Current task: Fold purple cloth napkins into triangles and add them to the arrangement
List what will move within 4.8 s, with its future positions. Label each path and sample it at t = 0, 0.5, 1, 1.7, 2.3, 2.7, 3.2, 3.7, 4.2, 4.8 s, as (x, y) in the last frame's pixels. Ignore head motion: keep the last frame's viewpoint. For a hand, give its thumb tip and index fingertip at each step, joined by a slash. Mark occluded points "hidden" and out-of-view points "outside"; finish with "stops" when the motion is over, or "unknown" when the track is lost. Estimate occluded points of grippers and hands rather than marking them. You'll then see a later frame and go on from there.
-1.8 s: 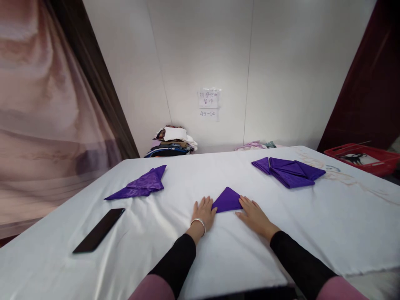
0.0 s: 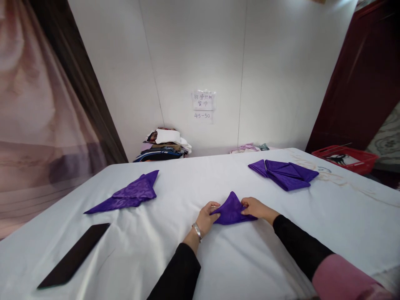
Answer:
purple cloth napkin: (232, 210) (226, 201) (220, 227) (216, 220) (217, 221) (218, 220) (214, 222) (217, 227) stops
left hand: (221, 214)/(219, 208) (206, 209)/(214, 204) (199, 229)/(210, 226) (231, 241)/(230, 224) (227, 243)/(231, 225) (227, 243)/(230, 225) (231, 244)/(232, 225) (200, 223)/(202, 214) (188, 220)/(196, 211) (187, 218)/(194, 213)
right hand: (243, 213)/(241, 210) (240, 200)/(235, 195) (238, 221)/(231, 224) (248, 217)/(242, 209) (240, 211)/(234, 209) (246, 208)/(243, 211) (232, 224)/(226, 213) (226, 244)/(219, 220) (227, 247)/(218, 222) unknown

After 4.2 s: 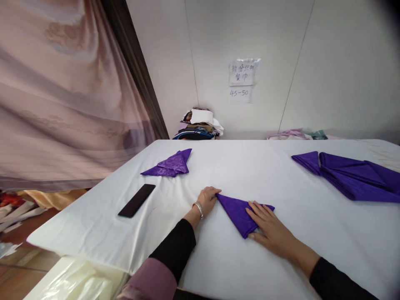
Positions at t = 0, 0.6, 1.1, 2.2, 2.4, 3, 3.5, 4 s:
purple cloth napkin: (241, 213) (241, 214) (241, 214) (244, 212) (247, 214) (248, 214) (243, 210) (245, 206)

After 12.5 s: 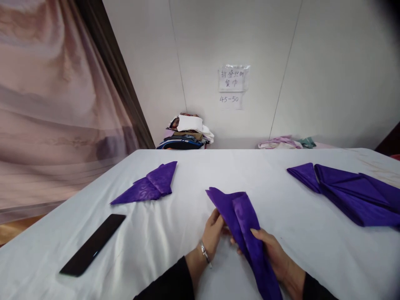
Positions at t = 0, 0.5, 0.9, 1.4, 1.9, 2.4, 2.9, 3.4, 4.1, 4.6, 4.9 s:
purple cloth napkin: (244, 227) (240, 230) (240, 231) (235, 234) (241, 220) (230, 215) (229, 213) (223, 200) (228, 216) (227, 272) (223, 257)
left hand: (227, 211)/(232, 214) (227, 214)/(227, 214) (214, 201)/(216, 204) (216, 202)/(220, 205) (206, 196)/(207, 199) (198, 194)/(197, 193) (196, 194)/(196, 193) (175, 190)/(176, 194) (147, 205)/(147, 197) (143, 255)/(138, 252) (129, 255)/(123, 245)
right hand: (249, 228)/(238, 231) (249, 224)/(241, 228) (264, 211)/(242, 210) (237, 245)/(240, 211) (265, 208)/(259, 207) (262, 207)/(257, 207) (256, 210)/(259, 220) (277, 201)/(276, 204) (325, 226)/(326, 229) (316, 277)/(313, 281) (262, 218)/(257, 216)

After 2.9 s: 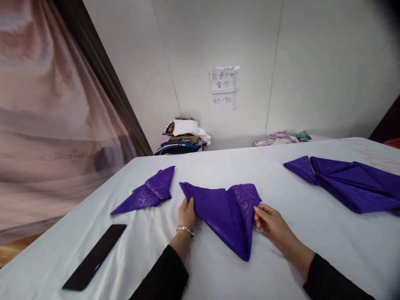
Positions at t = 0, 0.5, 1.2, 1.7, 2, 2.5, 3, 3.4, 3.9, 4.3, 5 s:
purple cloth napkin: (227, 213) (221, 200) (225, 210) (228, 257) (225, 249) (219, 245) (217, 246) (223, 253) (239, 258) (255, 197) (240, 226)
left hand: (195, 197)/(195, 196) (174, 195)/(175, 199) (145, 212)/(144, 204) (144, 263)/(139, 260) (131, 265)/(125, 254) (154, 265)/(154, 251) (155, 264)/(158, 250) (155, 264)/(156, 248) (156, 270)/(159, 266) (139, 150)/(137, 148) (177, 294)/outside
right hand: (254, 208)/(258, 217) (274, 197)/(274, 200) (320, 217)/(321, 220) (315, 268)/(313, 272) (261, 215)/(256, 214) (230, 193)/(231, 194) (225, 186)/(224, 189) (237, 197)/(236, 199) unknown

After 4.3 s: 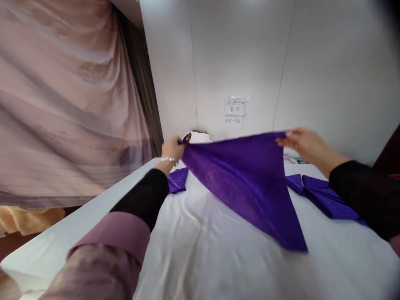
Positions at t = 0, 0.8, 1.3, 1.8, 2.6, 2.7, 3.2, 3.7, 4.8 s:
purple cloth napkin: (250, 179) (239, 204) (242, 216) (247, 224) (264, 218) (263, 216) (252, 212) (256, 204) (255, 204)
left hand: (184, 145)/(182, 144) (194, 238)/(201, 243) (189, 247)/(191, 247) (196, 253)/(198, 256) (232, 221)/(236, 219) (228, 214)/(231, 210) (210, 204)/(211, 200) (212, 210)/(213, 209) (212, 212)/(214, 211)
right hand: (288, 136)/(288, 135) (315, 230)/(315, 230) (328, 250)/(326, 252) unknown

